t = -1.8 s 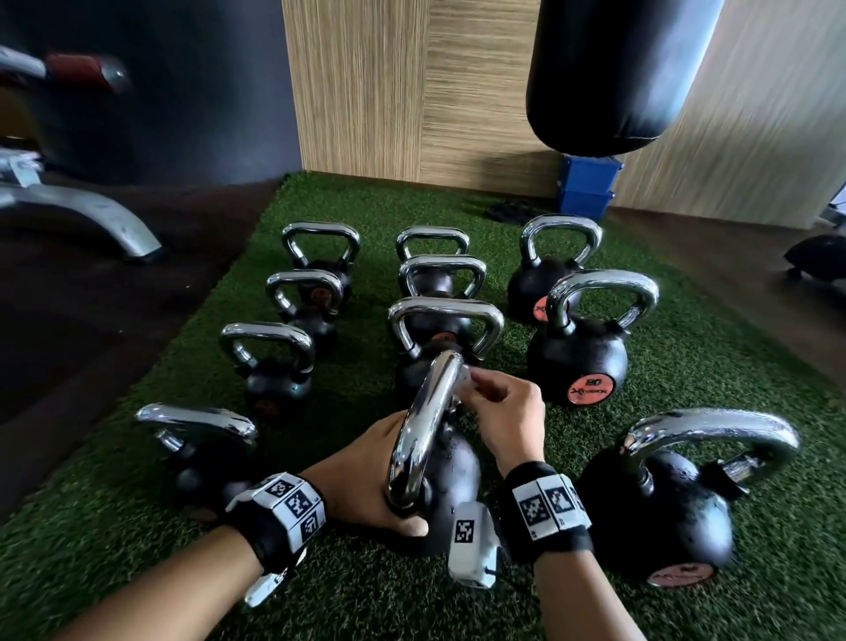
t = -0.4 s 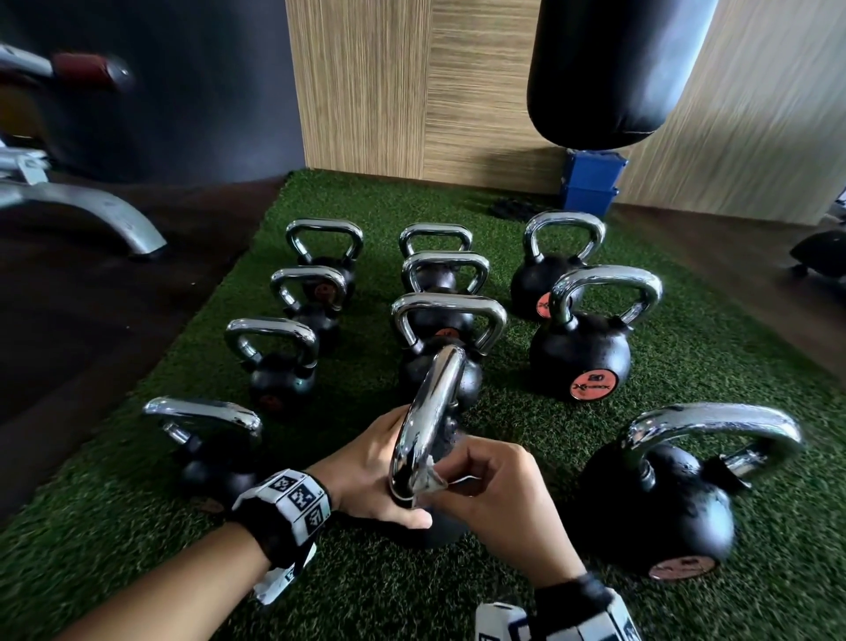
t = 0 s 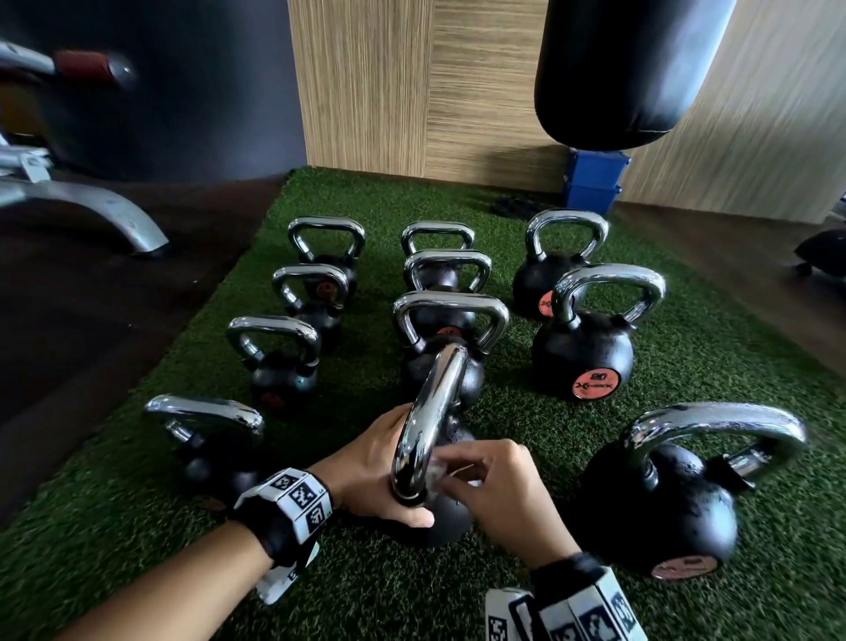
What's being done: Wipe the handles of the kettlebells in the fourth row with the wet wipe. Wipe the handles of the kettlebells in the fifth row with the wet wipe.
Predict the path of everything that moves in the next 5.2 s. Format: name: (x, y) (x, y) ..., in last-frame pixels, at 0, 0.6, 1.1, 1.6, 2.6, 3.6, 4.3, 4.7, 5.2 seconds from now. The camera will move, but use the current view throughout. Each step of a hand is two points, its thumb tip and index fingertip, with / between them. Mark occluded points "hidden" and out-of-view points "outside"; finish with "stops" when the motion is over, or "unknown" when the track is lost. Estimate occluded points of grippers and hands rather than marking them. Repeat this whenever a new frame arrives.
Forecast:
white wet wipe: (435, 472) (416, 448) (400, 428) (425, 405) (469, 366) (575, 392) (831, 415) (754, 397) (763, 412)
left hand: (429, 514)/(440, 416) (432, 520)/(441, 406) (431, 518)/(440, 418) (433, 521)/(436, 414) (450, 479)/(454, 345) (514, 431)/(556, 361) (683, 498)/(634, 465) (669, 482)/(654, 476) (663, 476)/(649, 492)
right hand: (430, 487)/(425, 462) (427, 470)/(410, 464) (424, 445)/(409, 426) (430, 396)/(455, 382) (469, 365)/(471, 337) (560, 388)/(585, 367) (805, 425)/(827, 387) (752, 406)/(738, 382) (758, 420)/(741, 404)

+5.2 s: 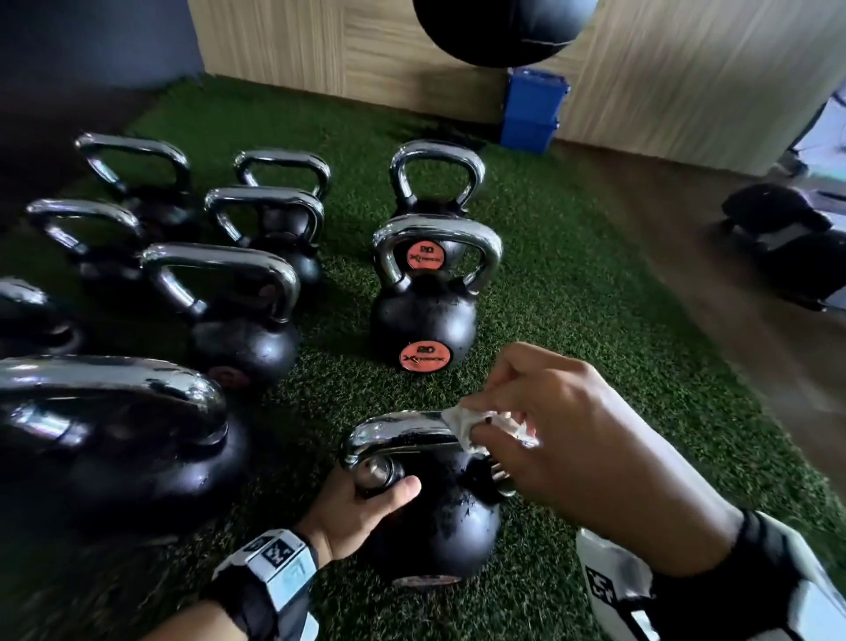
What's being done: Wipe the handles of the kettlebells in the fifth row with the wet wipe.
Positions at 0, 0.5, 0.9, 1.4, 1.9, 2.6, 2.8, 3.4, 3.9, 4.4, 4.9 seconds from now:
white wet wipe: (478, 426) (529, 435) (559, 463) (530, 498) (488, 538) (488, 428) (434, 424) (356, 438) (358, 491) (426, 393) (433, 382)
black kettlebell with chrome handle: (426, 500) (435, 499) (437, 498) (438, 499) (457, 511) (445, 505) (439, 500) (436, 495) (432, 493) (441, 472) (432, 462)
left hand: (412, 481)/(409, 493) (410, 481)/(402, 450) (412, 479)/(397, 446) (425, 488)/(386, 513) (468, 522)/(496, 523) (486, 447)/(490, 415) (437, 431)/(444, 405) (340, 454)/(342, 409) (361, 496)/(356, 472) (428, 394)/(421, 386) (436, 373)/(443, 369)
right hand: (470, 436)/(456, 415) (535, 443)/(517, 416) (558, 460)/(551, 440) (528, 480)/(521, 487) (496, 564)/(509, 551) (469, 500)/(478, 460) (472, 496)/(478, 468) (470, 493)/(480, 478) (468, 508)/(500, 462) (485, 536)/(464, 531) (449, 440)/(452, 415)

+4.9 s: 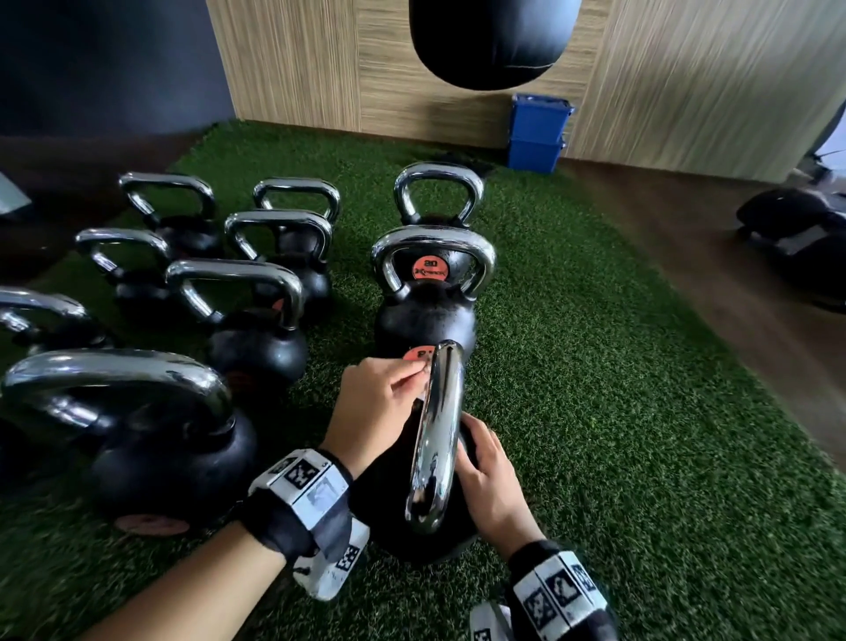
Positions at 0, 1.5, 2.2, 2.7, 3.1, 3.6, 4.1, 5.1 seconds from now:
white wet wipe: (424, 377) (400, 507) (401, 404) (442, 371) (489, 399) (469, 402) (477, 369) (405, 513)
left hand: (426, 368)/(434, 364) (392, 514)/(405, 500) (382, 422)/(395, 387) (407, 400)/(441, 362) (457, 551)/(434, 407) (419, 524)/(442, 420) (419, 525)/(440, 405) (400, 541)/(408, 403)
right hand: (440, 432)/(446, 412) (450, 438)/(446, 415) (479, 388)/(475, 361) (440, 398)/(449, 356) (480, 399)/(490, 385) (458, 403)/(464, 392) (476, 373)/(477, 352) (394, 536)/(419, 518)

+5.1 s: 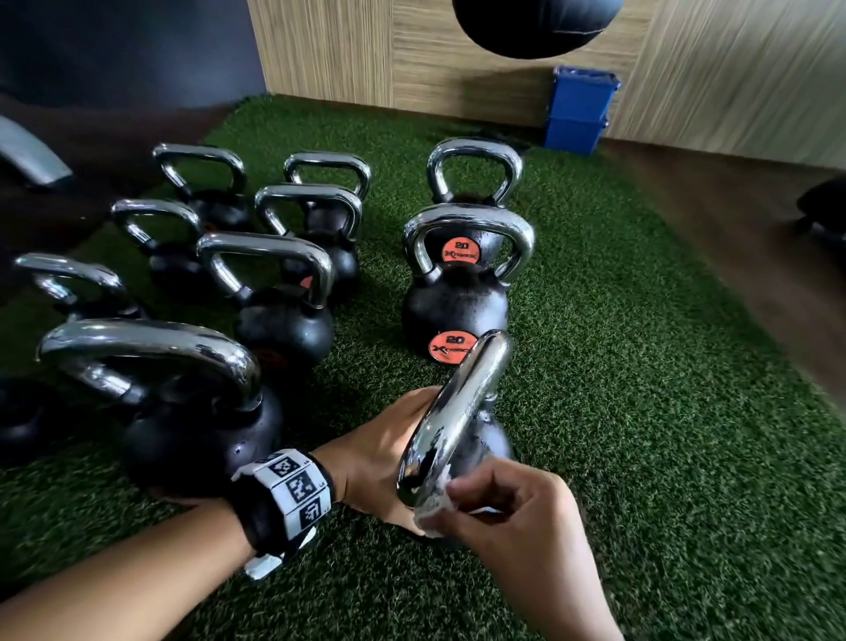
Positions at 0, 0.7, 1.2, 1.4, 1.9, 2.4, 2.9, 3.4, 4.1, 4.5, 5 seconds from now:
white wet wipe: (435, 506) hidden hidden hidden (432, 391) (462, 360) (479, 378) (498, 397) (575, 401) (567, 237) (521, 184)
black kettlebell with chrome handle: (452, 439) (448, 447) (453, 444) (451, 445) (455, 448) (457, 447) (457, 446) (455, 445) (423, 459) (423, 459) hidden
left hand: (424, 530)/(437, 389) (444, 517)/(472, 397) (439, 517)/(465, 393) (440, 518)/(469, 394) (444, 519)/(479, 391) (446, 511)/(468, 391) (424, 549)/(476, 394) (464, 469)/(489, 386) (443, 359)/(471, 331) (386, 250)/(390, 242) (426, 298)/(398, 270)
right hand: (423, 529)/(449, 513) (445, 473)/(426, 470) (435, 466)/(423, 446) (440, 446)/(426, 417) (444, 412)/(471, 390) (490, 376)/(499, 373) (478, 380)/(507, 369) (492, 373)/(480, 334) (565, 393)/(565, 355) (557, 246)/(560, 217) (515, 195)/(514, 179)

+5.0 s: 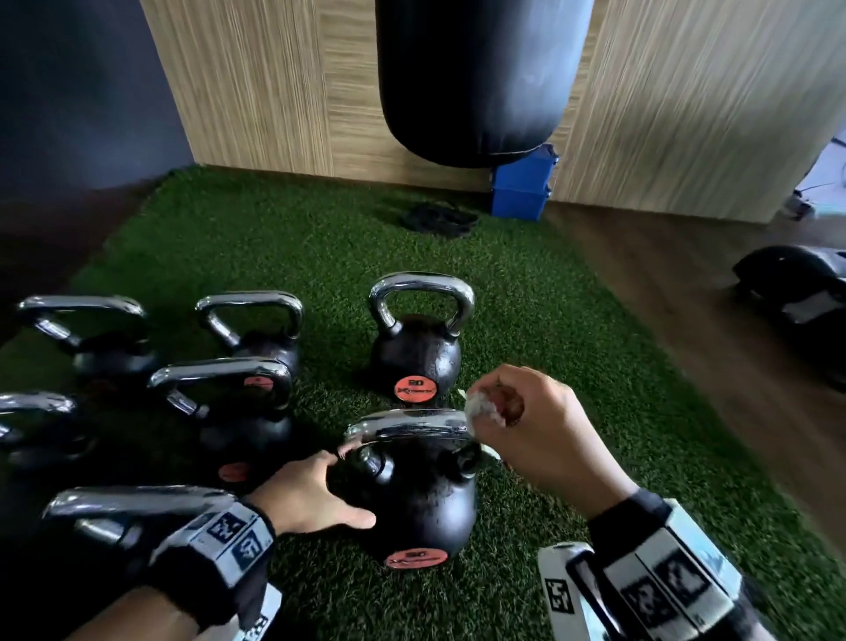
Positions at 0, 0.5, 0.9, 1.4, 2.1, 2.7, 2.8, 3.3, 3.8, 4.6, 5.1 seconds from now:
white wet wipe: (481, 408) (434, 421) (458, 423) (508, 443) (495, 487) (438, 443) (439, 437) (438, 421) (383, 425) (336, 450) (350, 459)
black 20 kg kettlebell with chrome handle: (418, 490) (412, 487) (410, 487) (416, 486) (422, 487) (445, 521) (445, 521) (445, 521) (439, 500) (423, 490) (419, 487)
left hand: (376, 521)/(340, 452) (407, 468)/(392, 475) (397, 458)/(392, 457) (394, 457)/(382, 474) (409, 470)/(388, 454) (413, 416)/(430, 404) (419, 418)/(434, 398) (438, 426)/(448, 404) (379, 425)/(388, 404) (335, 456)/(340, 435) (364, 468)/(361, 463)
right hand: (474, 421)/(472, 402) (430, 420)/(420, 427) (463, 422)/(453, 432) (493, 438)/(485, 429) (494, 481)/(493, 476) (429, 451)/(461, 424) (425, 434)/(470, 416) (482, 478)/(494, 429) (444, 479)/(461, 462) (452, 484)/(472, 450) (443, 484)/(459, 455)

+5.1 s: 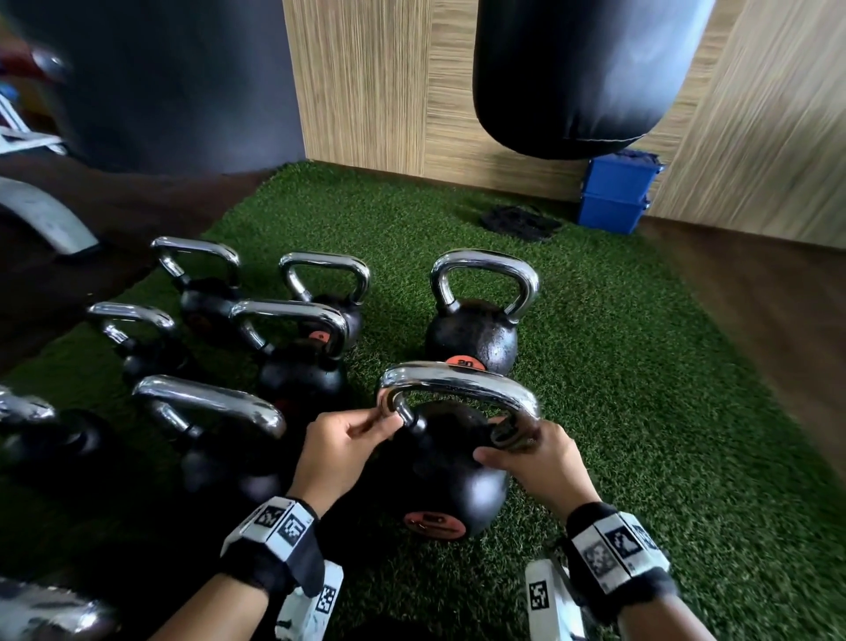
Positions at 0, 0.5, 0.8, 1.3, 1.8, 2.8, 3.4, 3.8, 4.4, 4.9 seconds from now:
white wet wipe: (385, 408) (437, 381) (437, 376) (439, 369) (440, 360) (419, 479) (448, 352) (498, 357) (472, 374) (474, 336)
black 20 kg kettlebell with chrome handle: (447, 451) (448, 448) (444, 449) (442, 448) (441, 448) (445, 445) (454, 445) (454, 445) (462, 438) (461, 439)
left hand: (397, 420)/(395, 416) (438, 378)/(422, 400) (435, 381)/(444, 393) (449, 352)/(453, 340) (444, 357)/(448, 347) (425, 492)/(421, 474) (434, 367)/(445, 330) (389, 370)/(423, 346) (429, 413)/(437, 413) (428, 411)/(437, 410)
right hand: (472, 453)/(496, 432) (484, 504)/(469, 486) (448, 437)/(484, 399) (435, 437)/(471, 401) (436, 436)/(470, 401) (433, 438)/(474, 402) (449, 373)/(453, 338) (497, 362)/(507, 350) (467, 371)/(463, 363) (475, 360)/(474, 335)

